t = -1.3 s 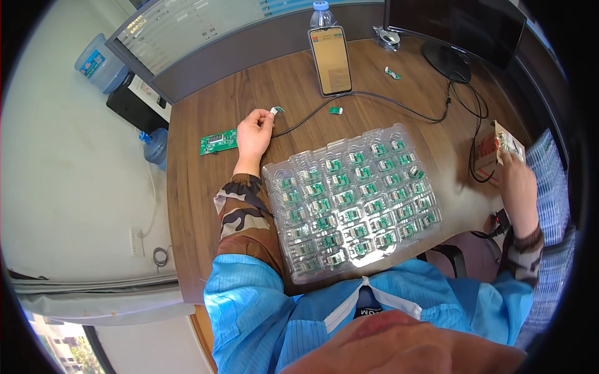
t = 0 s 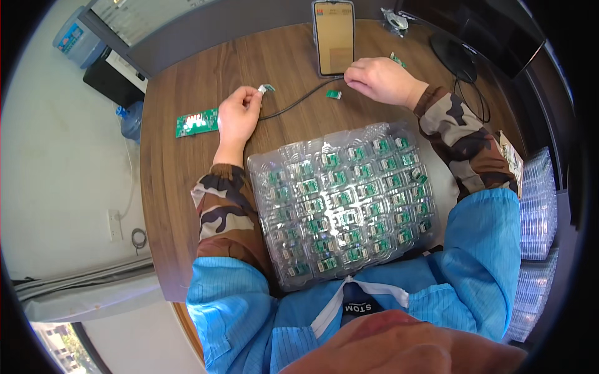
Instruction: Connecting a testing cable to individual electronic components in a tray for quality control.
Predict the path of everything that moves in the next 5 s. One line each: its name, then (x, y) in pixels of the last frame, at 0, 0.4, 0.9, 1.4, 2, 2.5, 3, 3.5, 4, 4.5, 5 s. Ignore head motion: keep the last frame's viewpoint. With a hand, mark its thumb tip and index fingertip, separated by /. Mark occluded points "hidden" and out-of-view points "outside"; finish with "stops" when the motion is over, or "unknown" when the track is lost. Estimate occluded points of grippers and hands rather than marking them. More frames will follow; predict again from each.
small green circuit board with white connector: (334, 94) (336, 98) (406, 122) (502, 206) hidden hidden hidden hidden hidden hidden hidden
left hand: (256, 98)/(256, 100) (259, 99)/(258, 100) (250, 96)/(250, 97) (241, 95)/(242, 98) (241, 95)/(241, 99) (252, 97)/(250, 96) (253, 96)/(251, 98) (259, 95)/(258, 97) stops
right hand: (355, 86)/(354, 81) (339, 100)/(336, 92) (406, 124)/(392, 117) (492, 208)/(489, 203) (536, 163)/(536, 159) (539, 168)/(539, 169) (499, 143)/(497, 138) (419, 137)/(416, 135) (415, 141)/(413, 138) stops

